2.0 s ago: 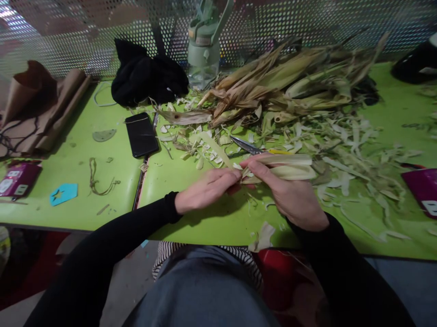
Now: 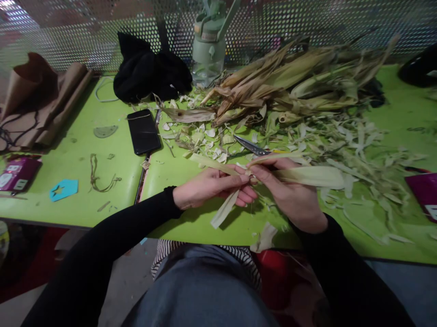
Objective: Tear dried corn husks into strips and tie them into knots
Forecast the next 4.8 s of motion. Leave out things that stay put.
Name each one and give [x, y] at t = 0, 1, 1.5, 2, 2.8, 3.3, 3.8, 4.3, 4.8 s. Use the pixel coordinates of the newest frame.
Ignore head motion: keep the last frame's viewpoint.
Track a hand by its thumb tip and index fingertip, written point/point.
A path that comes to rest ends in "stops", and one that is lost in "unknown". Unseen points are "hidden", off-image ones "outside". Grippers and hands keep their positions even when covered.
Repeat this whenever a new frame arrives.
knotted pale corn husk strips: [251, 174] [235, 154] [236, 162] [233, 165] [235, 153] [245, 163] [236, 169] [242, 169] [252, 168]
left hand: [254, 176]/[253, 185] [235, 162]/[238, 152] [248, 165]/[237, 163] [242, 167]/[236, 170] [237, 154]/[234, 155] [243, 165]/[241, 163] [244, 168]/[240, 163] [251, 170]/[246, 172] [256, 167]/[240, 186]
right hand: [249, 165]/[248, 169] [230, 175]/[241, 184] [233, 177]/[239, 190] [239, 173]/[244, 190] [244, 172]/[250, 177] [237, 174]/[240, 184] [234, 180]/[236, 190] [245, 162]/[240, 166] [252, 160]/[252, 166]

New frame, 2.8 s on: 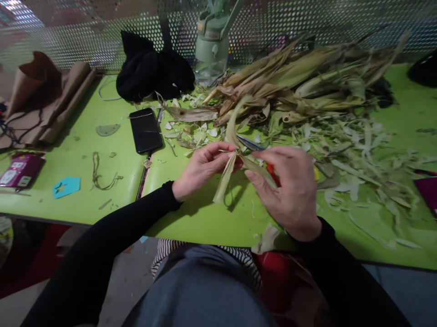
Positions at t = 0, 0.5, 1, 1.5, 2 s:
knotted pale corn husk strips: [237, 153] [247, 163] [238, 168] [244, 169] [255, 168]
left hand: [239, 154]/[237, 154] [245, 165]/[243, 163] [246, 168]/[242, 163] [253, 170]/[248, 172] [259, 167]/[242, 186]
right hand: [246, 172]/[252, 177] [239, 173]/[242, 184] [236, 180]/[237, 190] [247, 161]/[242, 166] [255, 160]/[255, 166]

